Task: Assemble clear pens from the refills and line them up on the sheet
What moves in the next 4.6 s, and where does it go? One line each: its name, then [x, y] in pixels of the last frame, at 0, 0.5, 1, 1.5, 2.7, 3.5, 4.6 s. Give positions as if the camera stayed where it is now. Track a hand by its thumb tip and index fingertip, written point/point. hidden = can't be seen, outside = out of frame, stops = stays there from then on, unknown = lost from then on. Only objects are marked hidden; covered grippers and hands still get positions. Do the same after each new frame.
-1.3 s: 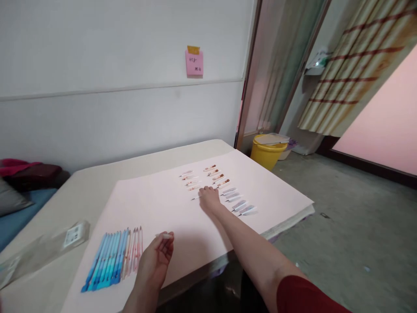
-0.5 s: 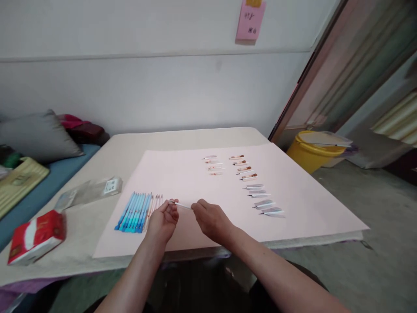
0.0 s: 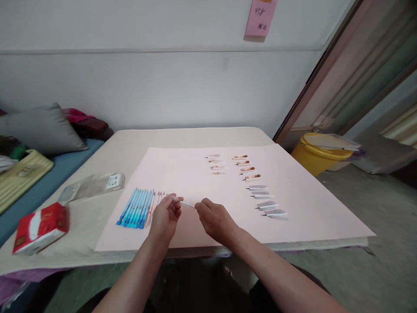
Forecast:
translucent pen grip tip: [176, 199] [179, 199] [174, 199] [182, 200] [165, 197] [172, 197] [172, 196]
thin pen refill: [188, 205] [191, 206] [186, 204] [193, 204] [178, 198] [183, 201] hidden
clear patterned pen barrel: [218, 173] [218, 173] [218, 173] [217, 172] [195, 198] [193, 203] [187, 203]
left hand: [174, 195]/[175, 194] [187, 201]/[185, 202] [181, 200]/[178, 200] [187, 201]/[184, 200] [171, 197]/[168, 197] [177, 196]/[176, 198] [179, 195]/[177, 196]
right hand: [202, 211]/[198, 213] [196, 208]/[194, 211] [210, 187]/[211, 181] [220, 179]/[220, 169] [202, 199]/[202, 202] [196, 202]/[197, 204] [192, 204]/[192, 209]

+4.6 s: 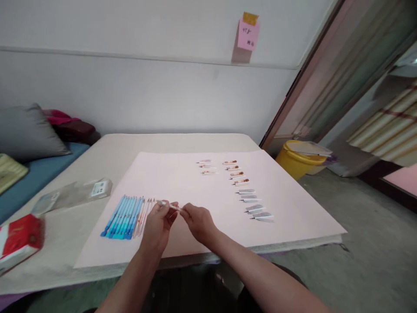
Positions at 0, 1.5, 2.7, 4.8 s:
clear patterned pen barrel: [179, 210] [176, 211] [181, 218] [153, 220]
left hand: [170, 202]/[169, 203] [168, 201]/[165, 196] [167, 202]/[161, 194] [185, 214]/[190, 211]

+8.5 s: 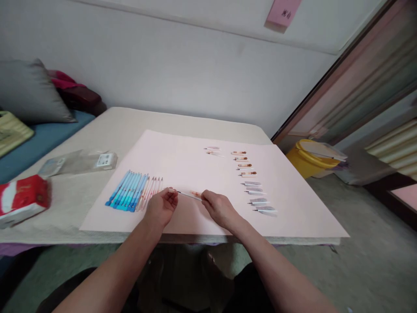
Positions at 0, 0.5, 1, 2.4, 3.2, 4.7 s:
translucent pen grip tip: [171, 190] [172, 190] [178, 193] [160, 186] [161, 187] [170, 188]
thin pen refill: [189, 196] [189, 196] [188, 200] [174, 190] [174, 190] [181, 193]
left hand: [171, 190]/[170, 188] [173, 188]/[171, 187] [185, 192]/[184, 194] [165, 184]/[163, 185] [167, 184]/[165, 185] [179, 187]/[177, 188]
right hand: [204, 200]/[203, 203] [204, 201]/[203, 204] [198, 207]/[197, 209] [199, 200]/[198, 200] [200, 200]/[198, 202] [196, 202]/[195, 197]

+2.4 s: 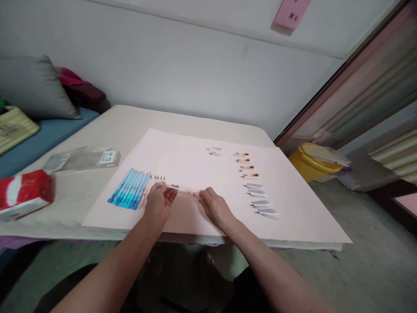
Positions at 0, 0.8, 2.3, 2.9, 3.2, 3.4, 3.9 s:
translucent pen grip tip: [162, 184] [163, 185] [173, 187] stops
left hand: [168, 183]/[166, 184] [170, 183]/[168, 184] [181, 186]/[180, 188] [182, 185]/[178, 187] [180, 185]/[178, 182] [181, 186]/[177, 181] [180, 185]/[175, 180]
right hand: [201, 200]/[201, 199] [202, 200]/[200, 202] [198, 202]/[197, 197] [196, 200]/[195, 206] stops

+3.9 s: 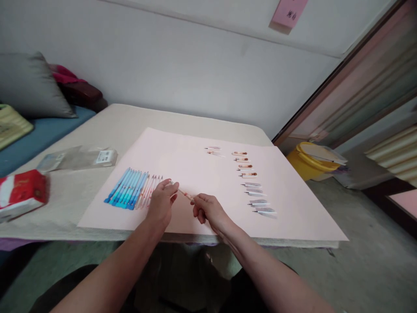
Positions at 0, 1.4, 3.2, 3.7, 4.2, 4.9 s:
clear patterned pen barrel: [188, 197] [192, 201] hidden [160, 195] stops

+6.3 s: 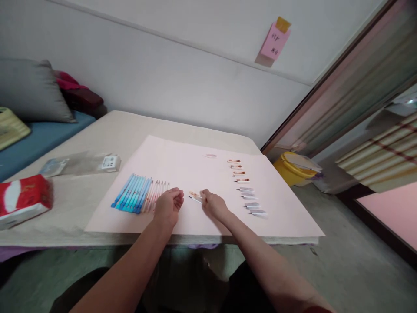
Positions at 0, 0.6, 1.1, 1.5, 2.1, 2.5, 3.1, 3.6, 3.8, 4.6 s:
translucent pen grip tip: hidden [187, 200] [177, 192] [176, 190] [183, 191] [182, 196] [168, 191] [167, 187] [170, 189] [175, 188]
thin pen refill: [195, 199] [197, 195] [194, 192] [194, 196] [196, 197] [195, 200] [184, 193] [183, 191] [184, 191] [187, 192]
left hand: [180, 192]/[177, 189] [190, 199]/[188, 198] [177, 192]/[174, 190] [175, 189]/[173, 188] [188, 190]/[186, 192] [186, 194]/[185, 195] [173, 188]/[172, 189] [171, 186]/[169, 187] [177, 187]/[176, 189] [181, 187]/[179, 189]
right hand: [206, 202]/[202, 196] [197, 201]/[196, 202] [203, 202]/[201, 202] [203, 205]/[202, 206] [201, 205]/[201, 208] [200, 202]/[203, 205] [201, 197]/[200, 197] [202, 200]/[199, 200] [201, 202]/[197, 202] [202, 199]/[198, 198]

